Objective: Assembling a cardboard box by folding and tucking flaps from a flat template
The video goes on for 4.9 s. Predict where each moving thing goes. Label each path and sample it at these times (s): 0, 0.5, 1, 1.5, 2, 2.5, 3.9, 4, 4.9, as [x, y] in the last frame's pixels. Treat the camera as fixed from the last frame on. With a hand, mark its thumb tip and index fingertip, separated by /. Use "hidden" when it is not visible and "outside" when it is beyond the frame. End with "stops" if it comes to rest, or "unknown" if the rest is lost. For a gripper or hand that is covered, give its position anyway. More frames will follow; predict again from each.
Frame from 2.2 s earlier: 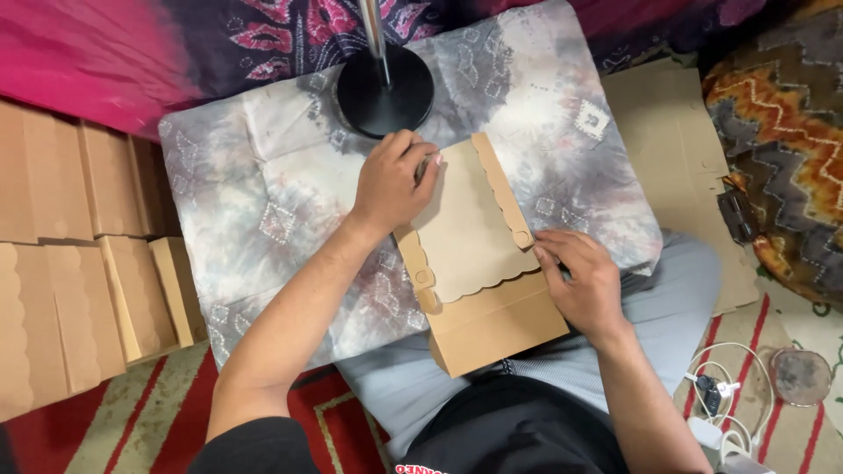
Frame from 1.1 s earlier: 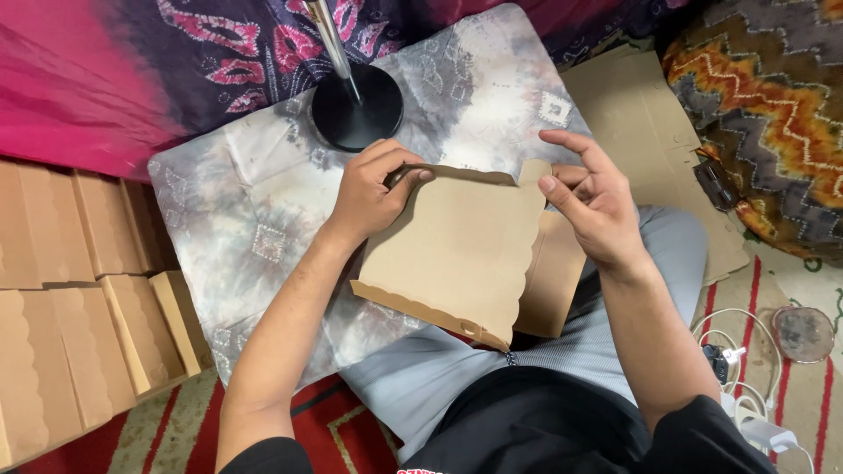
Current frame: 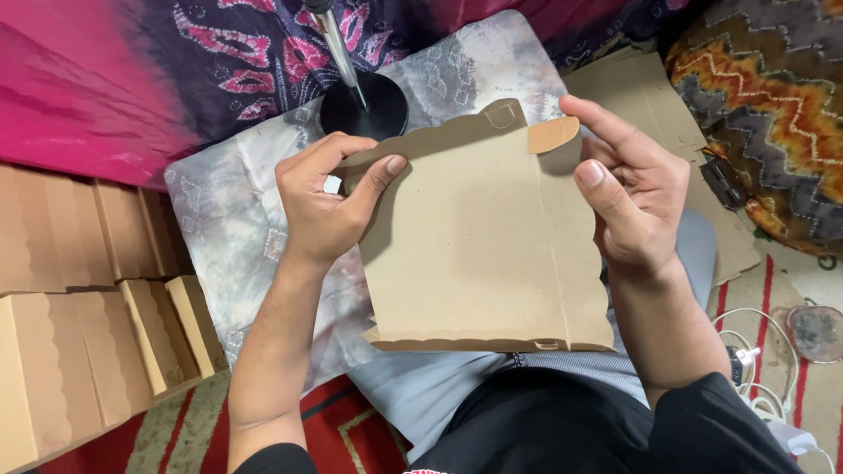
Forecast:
brown cardboard box template with scalloped flaps: [477, 237] [469, 244] [471, 256] [457, 265] [472, 242] [476, 258] [436, 202] [435, 202] [420, 216]
left hand: [400, 155]/[382, 161] [401, 181]/[421, 169] [444, 201]/[440, 204] [439, 216]/[425, 221] [418, 189]/[404, 199] [411, 204]/[378, 235] [362, 159]/[353, 169] [359, 163]/[350, 173] [267, 230]/[270, 239]
right hand: [582, 166]/[574, 97] [544, 142]/[544, 129] [522, 158]/[521, 147] [485, 200]/[485, 201] [516, 152]/[519, 153] [592, 129]/[595, 142] [544, 101]/[545, 98] [537, 100]/[539, 98] [503, 93]/[508, 94]

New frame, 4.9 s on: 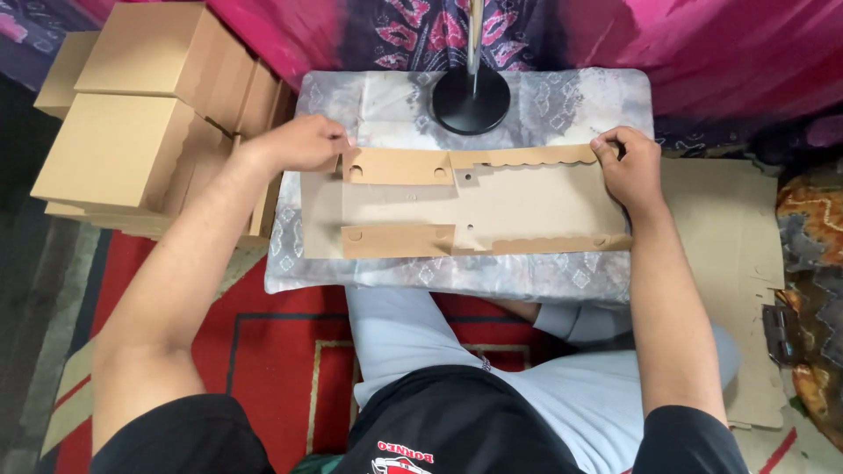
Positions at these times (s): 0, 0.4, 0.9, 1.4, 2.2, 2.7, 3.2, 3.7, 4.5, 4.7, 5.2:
left hand: [348, 147]/[346, 157] [342, 154]/[326, 154] [314, 217]/[306, 193] [365, 225]/[359, 194] [469, 227]/[423, 165] [480, 221]/[476, 176] stops
right hand: [592, 139]/[596, 142] [588, 145]/[594, 149] [600, 142]/[604, 148] [596, 146]/[602, 150] [594, 153]/[599, 147] [584, 156]/[601, 126] [594, 179]/[601, 148] [636, 227]/[614, 201] [503, 281]/[519, 241] [470, 271]/[486, 231] [511, 267]/[540, 237]

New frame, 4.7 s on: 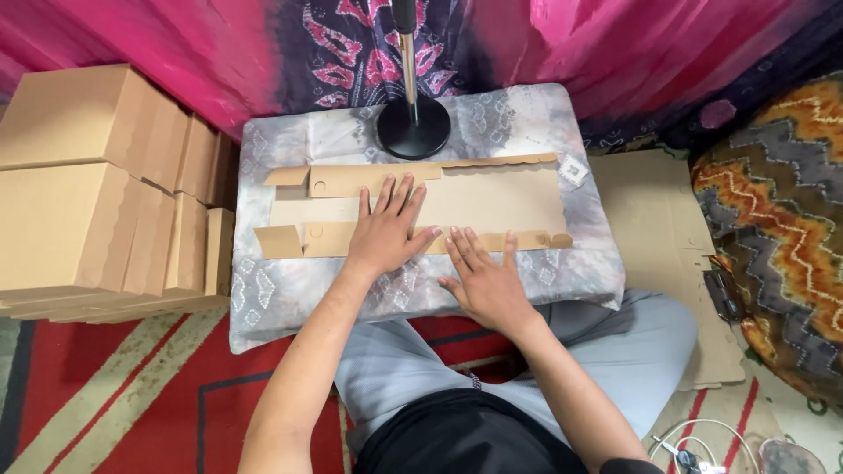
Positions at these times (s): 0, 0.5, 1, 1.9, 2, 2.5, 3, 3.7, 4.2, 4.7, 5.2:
left hand: [438, 229]/[424, 190] [438, 229]/[424, 189] [412, 242]/[401, 201] [393, 253]/[382, 219] [388, 257]/[378, 223] [399, 266]/[386, 235] [383, 266]/[369, 243] [383, 269]/[378, 245] [383, 265]/[376, 241] [338, 275]/[300, 252] [327, 226]/[291, 211]
right hand: [437, 281]/[445, 240] [475, 270]/[496, 238] [481, 269]/[485, 239] [443, 274]/[449, 240] [451, 272]/[455, 240] [447, 276]/[457, 242] [451, 270]/[460, 242] [461, 267]/[465, 246] [458, 270]/[460, 249] [497, 262]/[501, 242] [496, 265]/[499, 244]

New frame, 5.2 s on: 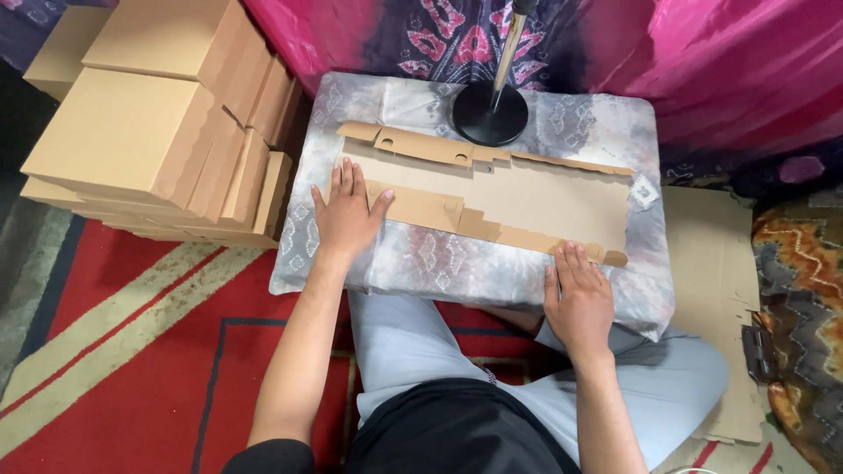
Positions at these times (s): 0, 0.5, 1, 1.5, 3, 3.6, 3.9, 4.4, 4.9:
brown cardboard box template with scalloped flaps: [476, 192] [482, 192] [482, 193] [481, 188] [480, 190] [476, 191] [477, 190] [531, 182] [621, 204]
left hand: [392, 191]/[357, 168] [406, 195]/[374, 163] [461, 237]/[451, 202] [446, 239]/[424, 208] [407, 199]/[417, 204] [358, 113]/[361, 131] [354, 113]/[356, 114] [432, 62]/[434, 65] [496, 62]/[478, 84]
right hand: [548, 268]/[557, 247] [549, 269]/[558, 248] [552, 270]/[561, 248] [520, 260]/[526, 239] [515, 268]/[515, 246] [519, 273]/[517, 254] [518, 274]/[516, 255] [492, 320]/[489, 287] [569, 258]/[657, 220]

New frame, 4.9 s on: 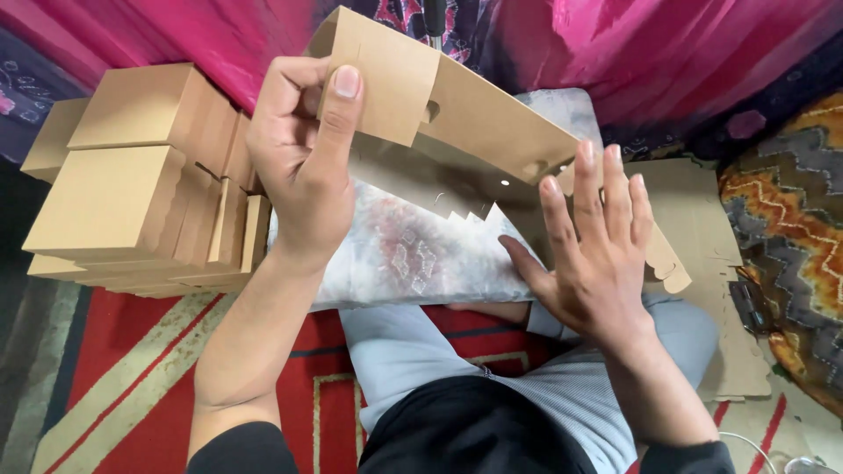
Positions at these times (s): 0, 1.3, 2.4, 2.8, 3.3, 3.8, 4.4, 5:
brown cardboard box template with scalloped flaps: [487, 171] [354, 209] [428, 232] [444, 228] [463, 220] [451, 216] [434, 238] [435, 269]
left hand: [347, 77]/[346, 97] [410, 23]/[404, 58] [490, 93]/[473, 122] [509, 113]/[509, 131] [537, 126]/[542, 132] [514, 83]/[516, 105] [527, 57]/[529, 81] [502, 137]/[506, 139]
right hand: [500, 235]/[546, 183] [409, 282]/[427, 205] [464, 251]/[502, 195] [468, 232]/[527, 183] [525, 212]/[514, 191] [483, 297]/[473, 281] [459, 304]/[444, 264] [483, 230]/[532, 178]

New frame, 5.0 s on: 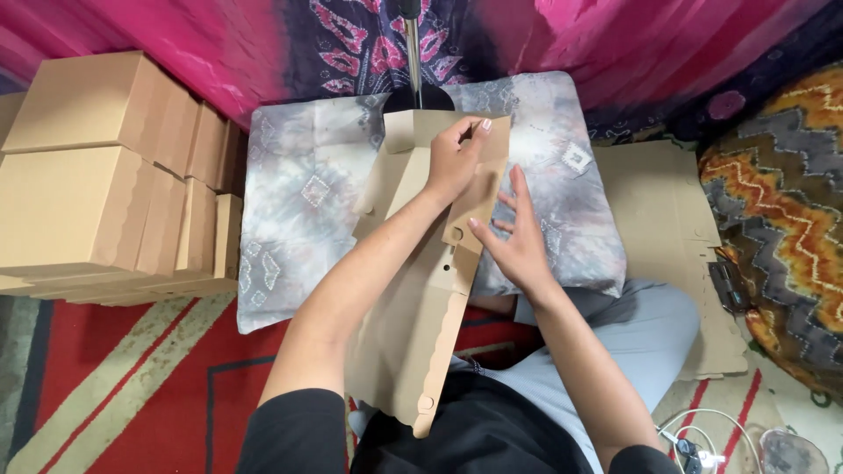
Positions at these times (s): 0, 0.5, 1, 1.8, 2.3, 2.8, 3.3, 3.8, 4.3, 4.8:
left hand: [487, 124]/[491, 125] [488, 139]/[488, 139] [490, 140]/[491, 140] [482, 137]/[480, 130] [474, 145]/[481, 124] [487, 145]/[489, 138] [496, 146]/[499, 142] [504, 156]/[506, 158] stops
right hand: [471, 223]/[519, 166] [441, 205]/[494, 143] [445, 209]/[491, 144] [497, 208]/[506, 150] [508, 195]/[530, 154] [511, 190]/[536, 154] [511, 178]/[535, 157] [520, 176]/[539, 158] [515, 172]/[520, 159] [510, 162]/[521, 150]

